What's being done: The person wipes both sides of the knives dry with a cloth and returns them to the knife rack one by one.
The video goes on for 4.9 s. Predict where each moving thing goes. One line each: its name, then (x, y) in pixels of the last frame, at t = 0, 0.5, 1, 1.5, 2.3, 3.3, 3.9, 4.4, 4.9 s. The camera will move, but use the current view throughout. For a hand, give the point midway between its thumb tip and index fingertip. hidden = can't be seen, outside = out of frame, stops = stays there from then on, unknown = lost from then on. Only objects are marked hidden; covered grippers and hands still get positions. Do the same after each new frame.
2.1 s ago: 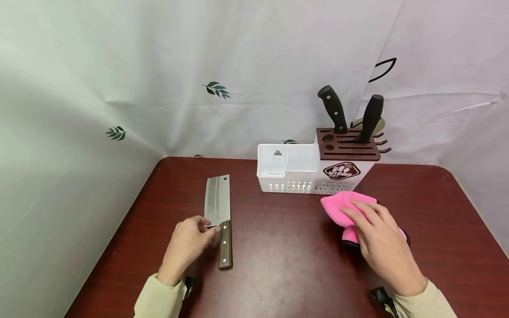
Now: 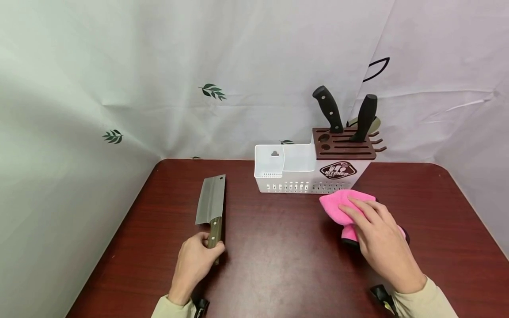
steel cleaver with wooden handle: (213, 210) (208, 203) (219, 202) (237, 202) (270, 214) (275, 221) (283, 215) (281, 246) (290, 229)
pink cloth with black trim: (348, 211) (349, 210) (349, 210) (351, 209) (341, 211) (306, 227) (296, 231) (298, 224) (317, 208)
left hand: (213, 245) (208, 243) (213, 249) (220, 256) (239, 271) (255, 271) (260, 273) stops
right hand: (346, 215) (347, 215) (348, 215) (349, 216) (341, 218) (299, 246) (285, 248) (287, 235) (308, 213)

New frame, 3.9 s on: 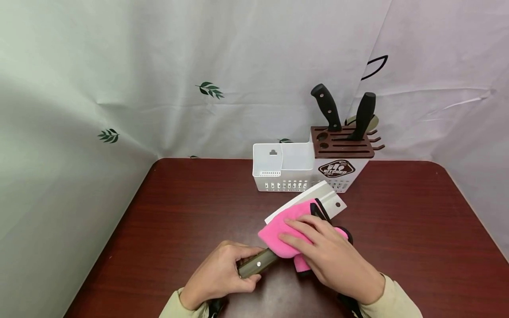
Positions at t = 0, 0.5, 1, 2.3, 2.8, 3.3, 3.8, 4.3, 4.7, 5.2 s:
steel cleaver with wooden handle: (282, 215) (280, 247) (289, 230) (285, 218) (279, 217) (279, 246) (288, 233) (293, 229) (291, 223) (289, 221)
pink cloth with black trim: (295, 231) (297, 224) (315, 207) (323, 218) (307, 226) (299, 224) (309, 210) (329, 205) (340, 206) (360, 199)
right hand: (284, 248) (286, 235) (307, 212) (314, 228) (298, 238) (289, 232) (299, 218) (321, 208) (335, 207) (360, 201)

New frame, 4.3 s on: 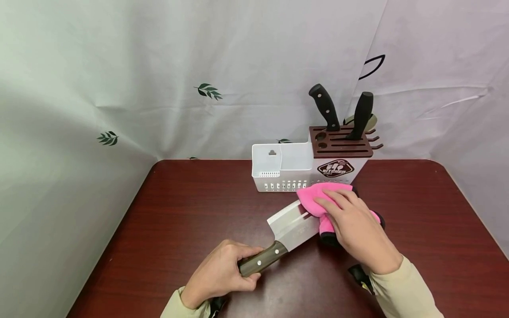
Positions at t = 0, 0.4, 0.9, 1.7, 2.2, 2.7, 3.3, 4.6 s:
steel cleaver with wooden handle: (293, 229) (290, 223) (288, 221) (289, 218) (287, 216) (286, 219) (285, 220) (259, 237)
pink cloth with black trim: (328, 205) (339, 205) (359, 198) (361, 196) (361, 195) (353, 196) (333, 202) (291, 223)
left hand: (258, 271) (256, 266) (255, 264) (250, 254) (252, 251) (254, 250) (252, 248) (251, 256)
right hand: (320, 208) (334, 207) (359, 201) (363, 199) (363, 199) (353, 199) (332, 208) (282, 238)

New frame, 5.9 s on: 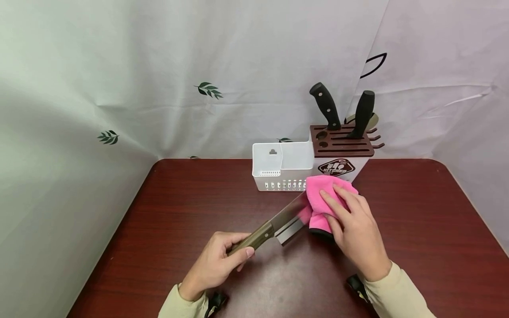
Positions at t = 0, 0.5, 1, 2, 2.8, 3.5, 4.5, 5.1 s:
steel cleaver with wooden handle: (287, 220) (283, 216) (273, 219) (279, 229) (287, 223) (284, 218) (270, 198) (260, 171)
pink cloth with black trim: (327, 200) (319, 212) (304, 221) (302, 212) (328, 201) (336, 217) (391, 195) (403, 186)
left hand: (252, 253) (249, 248) (249, 250) (254, 259) (249, 257) (241, 247) (217, 205) (208, 158)
right hand: (323, 207) (314, 220) (297, 235) (296, 219) (326, 207) (337, 222) (395, 194) (407, 186)

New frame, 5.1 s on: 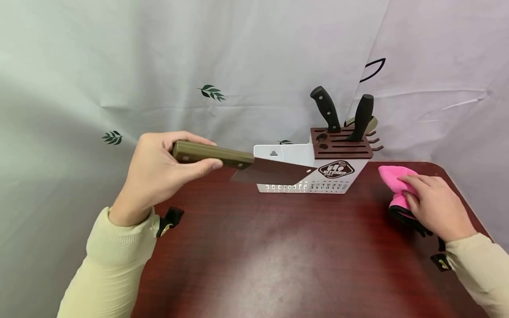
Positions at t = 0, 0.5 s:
steel cleaver with wooden handle: (262, 170) (273, 137)
left hand: (212, 157) (226, 113)

